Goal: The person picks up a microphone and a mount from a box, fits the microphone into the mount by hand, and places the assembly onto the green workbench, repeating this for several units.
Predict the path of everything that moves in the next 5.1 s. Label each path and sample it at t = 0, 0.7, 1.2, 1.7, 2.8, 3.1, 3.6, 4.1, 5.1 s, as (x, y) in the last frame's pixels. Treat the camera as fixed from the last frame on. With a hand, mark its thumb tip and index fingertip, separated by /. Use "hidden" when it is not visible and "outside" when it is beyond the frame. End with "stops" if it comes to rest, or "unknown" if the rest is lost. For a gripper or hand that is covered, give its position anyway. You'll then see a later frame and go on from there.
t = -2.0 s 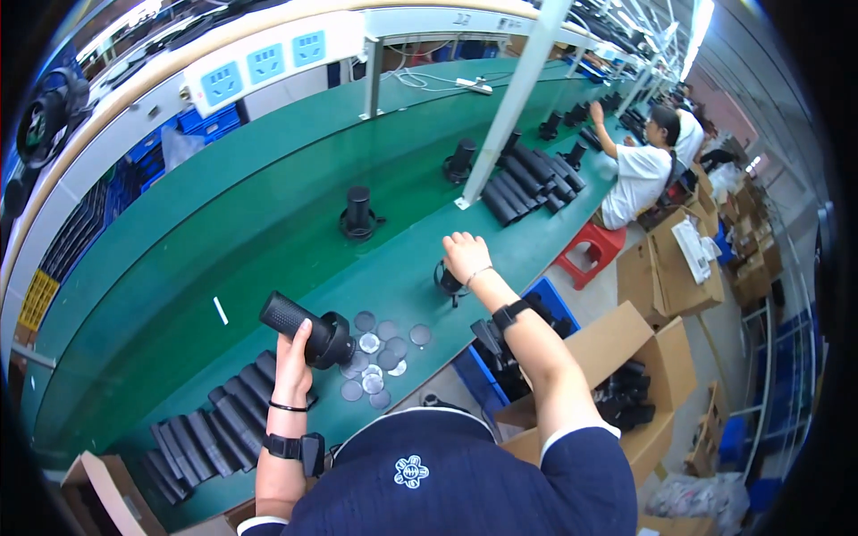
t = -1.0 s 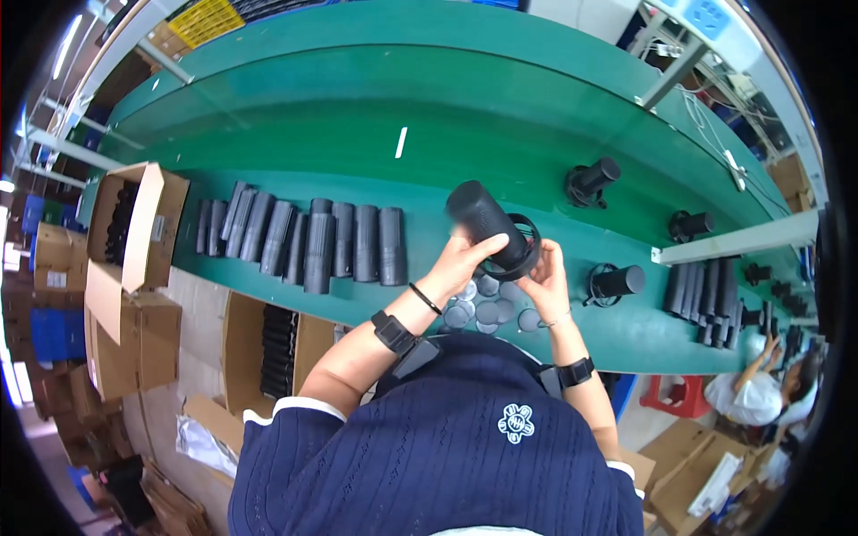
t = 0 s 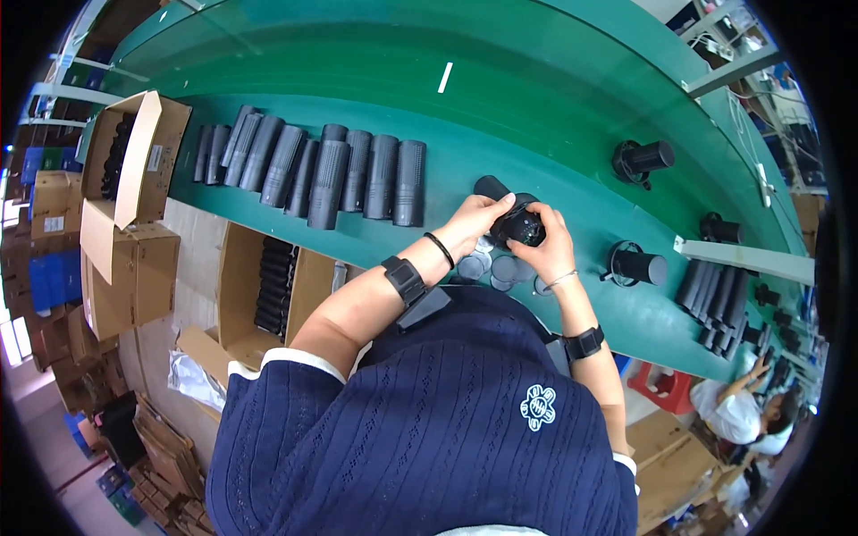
left hand: (513, 194)/(512, 215) (511, 193)/(516, 215) (515, 202)/(508, 215) (506, 194)/(511, 210) (535, 187)/(522, 208) (531, 172)/(515, 186) (513, 189)/(516, 208) (498, 177)/(504, 200) (504, 185)/(507, 202)
right hand: (515, 244)/(531, 210) (517, 244)/(533, 208) (519, 248)/(532, 211) (517, 246)/(529, 210) (523, 248)/(503, 221) (519, 232)/(514, 202) (525, 228)/(536, 201) (541, 205)/(538, 211) (538, 207)/(541, 210)

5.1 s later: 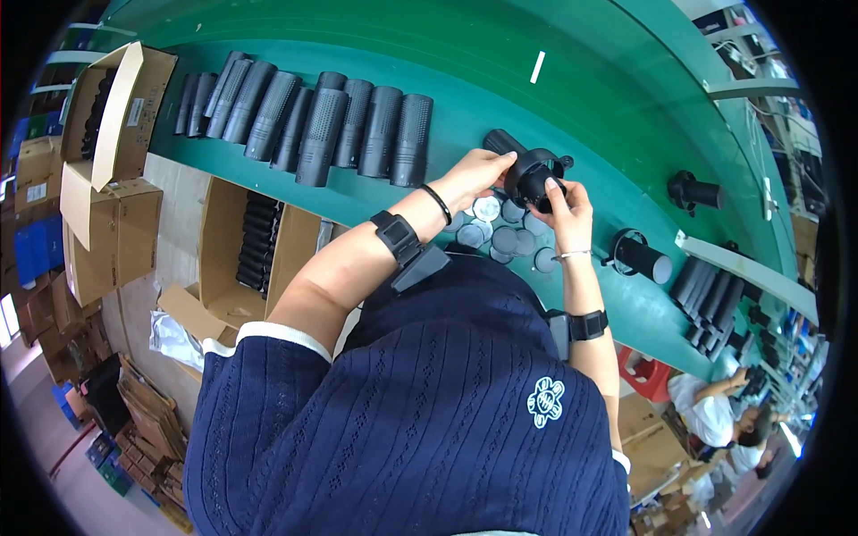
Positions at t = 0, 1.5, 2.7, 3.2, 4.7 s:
black microphone with ring mount: (527, 170) (620, 136) (663, 152) stops
black microphone with ring mount: (639, 257) (639, 257) (554, 193) (520, 188) (514, 190)
left hand: (515, 152)/(515, 170) (617, 151)/(602, 119) (564, 209)/(572, 176) (498, 150)/(495, 163) (537, 137)/(525, 163)
right hand: (550, 180)/(551, 183) (589, 270)/(570, 263) (591, 225)/(612, 198) (529, 225)/(554, 200) (516, 214)/(523, 181)

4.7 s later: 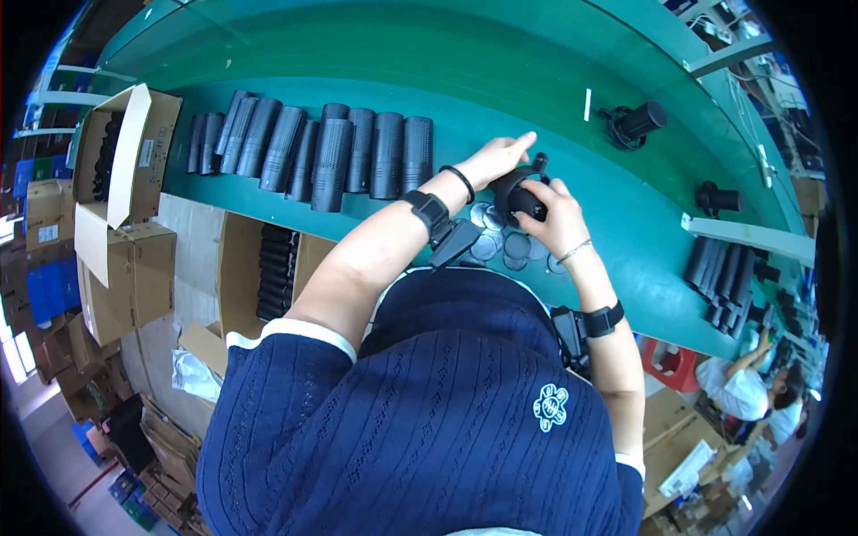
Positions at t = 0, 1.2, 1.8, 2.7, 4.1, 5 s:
black microphone with ring mount: (520, 196) (515, 187) (525, 183) (543, 178) (573, 96) (627, 220)
left hand: (535, 141)/(527, 168) (504, 167)/(514, 183) (513, 170)/(513, 183) (545, 176)/(548, 160) (580, 119)/(569, 81) (542, 317)/(544, 315)
right hand: (525, 217)/(528, 185) (543, 185)/(537, 193) (530, 208)/(549, 177) (578, 195)/(539, 203) (569, 273)/(568, 271) (479, 438)/(480, 436)

